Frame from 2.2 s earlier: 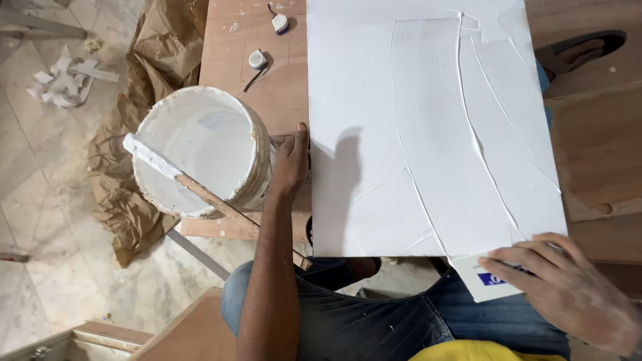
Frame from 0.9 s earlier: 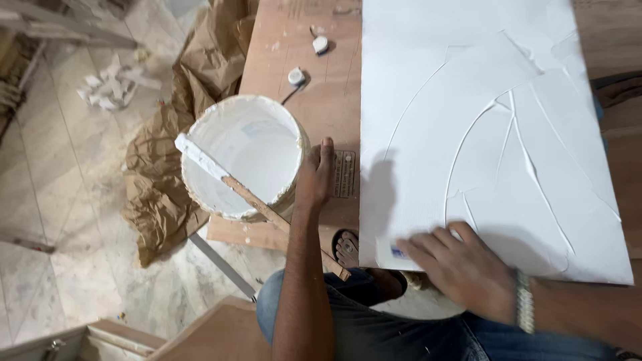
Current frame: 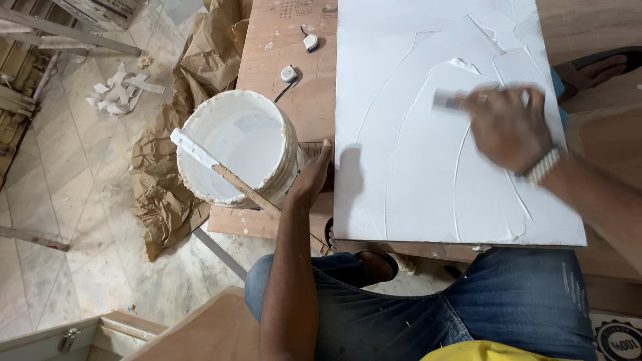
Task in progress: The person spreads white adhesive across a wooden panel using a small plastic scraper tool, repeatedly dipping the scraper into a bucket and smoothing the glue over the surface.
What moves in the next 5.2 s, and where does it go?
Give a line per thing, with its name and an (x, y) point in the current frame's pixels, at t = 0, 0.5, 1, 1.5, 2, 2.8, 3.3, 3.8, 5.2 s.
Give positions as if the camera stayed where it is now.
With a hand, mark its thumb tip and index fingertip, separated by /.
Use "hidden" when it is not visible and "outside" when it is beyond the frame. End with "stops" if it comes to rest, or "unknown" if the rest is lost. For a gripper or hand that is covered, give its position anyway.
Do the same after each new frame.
white glue-coated wooden panel: (449, 85) (444, 91) (445, 90) (442, 89) (429, 91) (431, 98) (472, 105) (462, 97) (459, 102)
small white plastic scraper card: (453, 101) (436, 173) (480, 275) (503, 244) (574, 174) (525, 241) (508, 268) (549, 66) (493, 100)
left hand: (324, 142)/(340, 160) (312, 131)/(323, 145) (315, 133)/(316, 146) (318, 126)/(311, 136) (324, 106)/(309, 108) (349, 19)/(328, 51) outside/(415, 7) (307, 155)/(300, 158) (295, 151)/(291, 148)
right hand: (475, 121)/(452, 104) (477, 183)/(438, 167) (515, 272)/(475, 249) (537, 256)/(496, 226) (587, 191)/(560, 173) (547, 238)/(510, 230) (525, 263)/(488, 254) (563, 91)/(564, 89) (519, 119)/(492, 102)

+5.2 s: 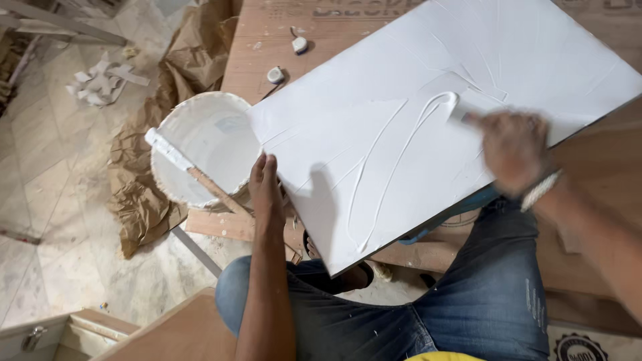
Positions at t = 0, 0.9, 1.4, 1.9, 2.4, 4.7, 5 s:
white glue-coated wooden panel: (436, 115) (436, 113) (439, 109) (447, 95) (449, 97) (438, 105) (438, 105)
small white plastic scraper card: (466, 117) (534, 99) (577, 95) (372, 166) (405, 74) (478, 64) (308, 231)
left hand: (270, 156)/(267, 152) (277, 156)/(263, 149) (269, 153)/(262, 151) (278, 155)/(262, 156) (292, 159)/(270, 156) (215, 180)/(225, 170) (213, 182)/(224, 172)
right hand: (490, 137)/(466, 119) (552, 127)/(543, 115) (598, 126)/(592, 112) (409, 161)/(386, 140) (416, 101)/(422, 86) (481, 90)/(465, 55) (351, 231)/(328, 212)

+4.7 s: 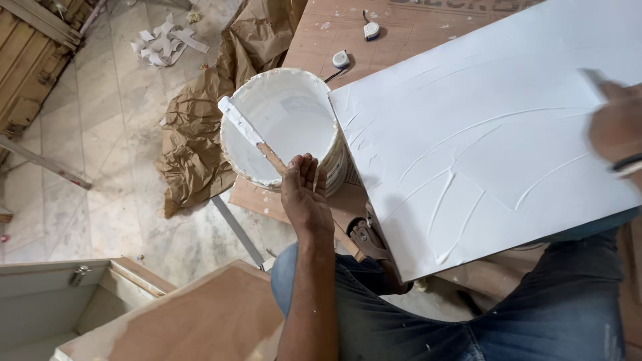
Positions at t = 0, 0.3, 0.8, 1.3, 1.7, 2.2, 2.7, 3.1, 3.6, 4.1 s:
small white plastic scraper card: (597, 85) (372, 234) (447, 219) (514, 171) (574, 115) (431, 209) (434, 276) (537, 85) outside (641, 40)
left hand: (292, 167)/(301, 157) (289, 168)/(300, 160) (301, 168)/(311, 161) (304, 170)/(314, 163) (303, 168)/(312, 161) (286, 175)/(298, 166) (299, 171)/(310, 165) (315, 167)/(323, 163) (309, 169)/(321, 164) (310, 169)/(321, 165)
right hand: (592, 115)/(583, 73) (420, 241)/(396, 217) (480, 243)/(451, 209) (540, 213)/(521, 183) (586, 148)/(581, 121) (473, 219)/(441, 191) (479, 257)/(451, 232) (526, 112)/(535, 91) outside outside

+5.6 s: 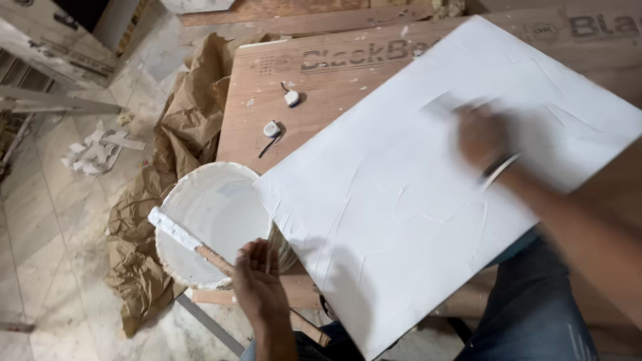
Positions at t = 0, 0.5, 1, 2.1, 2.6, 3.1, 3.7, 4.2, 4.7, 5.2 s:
white glue-coated wooden panel: (446, 165) (446, 165) (443, 163) (431, 159) stops
small white plastic scraper card: (444, 106) (506, 100) (493, 156) hidden (309, 275) (381, 238) (356, 278) (407, 246) (443, 99) (363, 139)
left hand: (240, 254)/(255, 246) (246, 247)/(254, 241) (280, 228)/(288, 231) (244, 224)/(258, 218) (206, 250)/(224, 237) (220, 246)/(241, 233) (233, 236)/(254, 227) (240, 234)/(259, 226) (243, 233)/(258, 225) (206, 273)/(220, 266)
right hand: (468, 134)/(468, 127) (508, 120)/(504, 111) (513, 184)/(486, 168) unknown

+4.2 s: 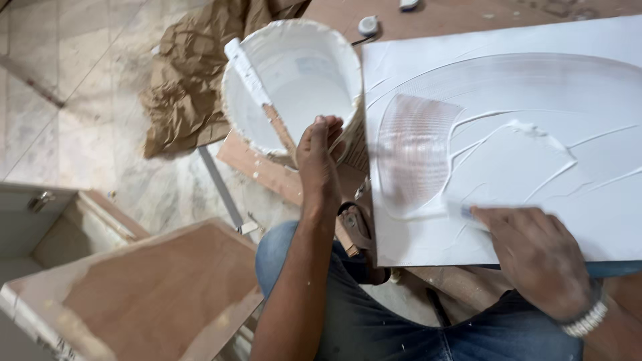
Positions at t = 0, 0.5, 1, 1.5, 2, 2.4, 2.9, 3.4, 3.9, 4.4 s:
white glue-coated wooden panel: (552, 140) (552, 140) (552, 140) (552, 140) (552, 140) (552, 140) (552, 140) (552, 140) (589, 146) (574, 135)
small white plastic scraper card: (463, 211) (585, 77) (481, 82) (493, 52) outside (356, 114) (378, 132) (406, 154) (556, 221) (508, 106)
left hand: (319, 121)/(336, 123) (322, 121)/(335, 121) (269, 145)/(285, 144) (312, 132)/(324, 133) (307, 132)/(318, 133) (276, 142)/(289, 142) (289, 134)/(301, 135) (249, 148)/(264, 146) (372, 107)/(389, 130) (298, 87)/(307, 96)
right hand: (529, 209)/(543, 190) (579, 98)/(590, 94) (494, 104)/(495, 83) (485, 77)/(495, 60) (625, 104)/(637, 98) (373, 147)/(372, 129) (610, 131)/(618, 112) (432, 178)/(416, 154) (576, 265)/(569, 235) (508, 137)/(518, 130)

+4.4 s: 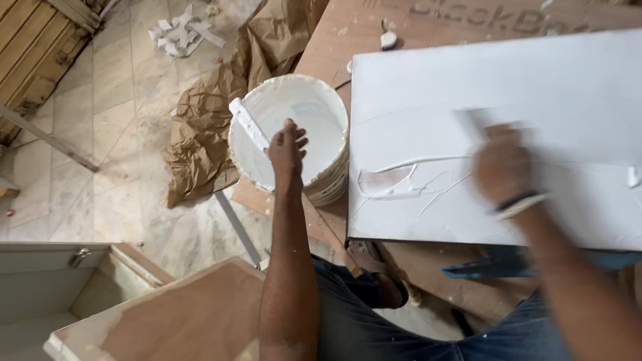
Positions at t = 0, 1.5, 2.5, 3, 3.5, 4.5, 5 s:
white glue-coated wooden panel: (532, 140) (532, 140) (525, 151) (530, 139) (540, 142) (582, 145) (582, 145)
small white plastic scraper card: (476, 122) (321, 211) (441, 168) (511, 142) (395, 222) (546, 246) (592, 282)
left hand: (287, 121)/(298, 129) (255, 136)/(269, 138) (332, 135)/(345, 150) (341, 152)/(345, 178) (325, 131)/(339, 156) (333, 130)/(317, 122) (491, 312)/(487, 295)
right hand: (480, 149)/(490, 142) (356, 235)/(336, 203) (591, 157)/(603, 142) (539, 185)/(539, 163) (433, 238)/(438, 214) (586, 264)/(574, 234) (621, 304)/(607, 279)

